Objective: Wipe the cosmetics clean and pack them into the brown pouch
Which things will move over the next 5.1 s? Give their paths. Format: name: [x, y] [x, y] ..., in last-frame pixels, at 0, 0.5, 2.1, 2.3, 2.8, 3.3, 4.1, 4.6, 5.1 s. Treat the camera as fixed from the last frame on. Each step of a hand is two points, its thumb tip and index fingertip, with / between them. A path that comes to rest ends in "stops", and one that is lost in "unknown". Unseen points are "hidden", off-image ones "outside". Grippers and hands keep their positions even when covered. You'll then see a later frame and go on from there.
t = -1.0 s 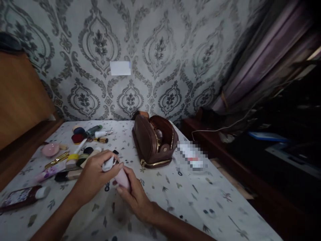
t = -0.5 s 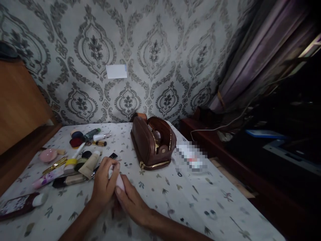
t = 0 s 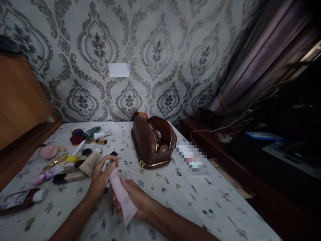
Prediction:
pink tube with silver cap: [122, 195] [116, 190] hidden [122, 195] [116, 199] [117, 190] [119, 174] [114, 187] [119, 188]
white wipe: [107, 165] [103, 175] [130, 185] [121, 173] [100, 178] [111, 175] [112, 189] [108, 180] [111, 174]
left hand: [115, 160]/[116, 163] [115, 164]/[115, 163] [134, 185]/[137, 169] [123, 170]/[125, 167] [111, 157]/[115, 162] [111, 158]/[114, 154] [110, 171]/[113, 163] [104, 165]/[106, 157] [112, 164]/[115, 151]
right hand: [120, 175]/[112, 188] [112, 195]/[111, 185] unknown

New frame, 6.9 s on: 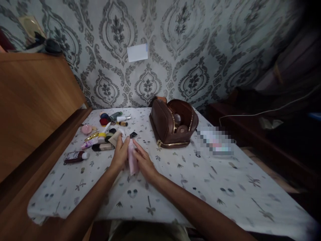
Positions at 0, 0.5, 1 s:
pink tube with silver cap: [132, 157] [139, 142] [138, 155]
white wipe: [129, 142] [137, 151] [133, 144]
right hand: [132, 150]/[132, 139] [141, 142]/[141, 136] [137, 145]/[136, 141]

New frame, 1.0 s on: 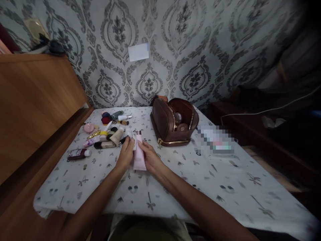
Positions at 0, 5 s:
pink tube with silver cap: [139, 153] [185, 112]
right hand: [137, 143]/[137, 139] [187, 112]/[190, 112]

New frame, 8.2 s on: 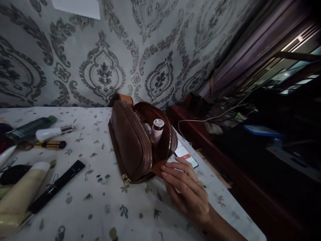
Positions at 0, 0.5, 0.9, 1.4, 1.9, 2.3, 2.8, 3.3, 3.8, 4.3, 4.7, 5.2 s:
right hand: [167, 180]/[160, 175] [161, 188]/[152, 178] outside/[118, 236] outside outside outside outside outside outside outside outside outside

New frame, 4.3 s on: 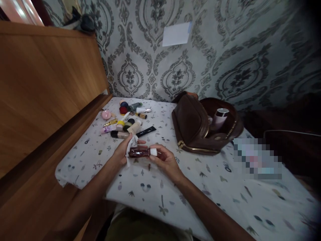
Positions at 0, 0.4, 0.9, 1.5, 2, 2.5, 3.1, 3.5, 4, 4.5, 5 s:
white wipe: [131, 146] [132, 150] [134, 151] [138, 143] [144, 144] [149, 145] [152, 147] [154, 149] [150, 146] [155, 146] [160, 145]
dark red bottle with white cap: [142, 153] [143, 154] [147, 148] [149, 148] [153, 150] [154, 150] [153, 152] [157, 154] [153, 152] [155, 154] [163, 151]
left hand: [133, 134]/[144, 142] [137, 136]/[141, 143] [134, 133]/[143, 139] [139, 137]/[143, 140] [150, 144]/[155, 141] [152, 143]/[156, 146] [150, 140]/[151, 150] [156, 149]/[162, 146] [150, 142]/[151, 151] [152, 143]/[152, 144] [160, 146]/[162, 145]
right hand: [150, 156]/[150, 149] [152, 155]/[151, 150] [152, 152]/[155, 142] [153, 152]/[155, 142] [153, 152]/[153, 145] [153, 152]/[153, 144] [158, 150]/[153, 143] [155, 153]/[156, 150] [159, 152]/[152, 145] [158, 156]/[153, 147] [160, 151]/[162, 150]

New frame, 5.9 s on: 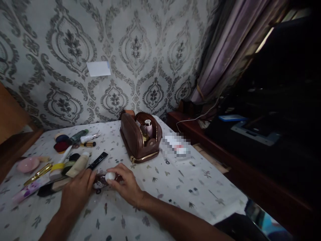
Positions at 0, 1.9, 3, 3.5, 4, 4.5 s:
white wipe: [95, 183] [99, 173] hidden [98, 175] [101, 171] [106, 173]
dark red bottle with white cap: [104, 179] [106, 179] [110, 178] [105, 176] [107, 178] [110, 175]
left hand: [95, 173]/[91, 179] [96, 171]/[101, 170] [104, 177]/[105, 171] [97, 162]/[97, 174] [102, 169]/[103, 171] [113, 182]/[111, 165]
right hand: [106, 181]/[104, 172] [111, 187]/[108, 174] [111, 182]/[110, 173] [112, 180]/[108, 171] [110, 182]/[110, 177] [111, 173]/[117, 175]

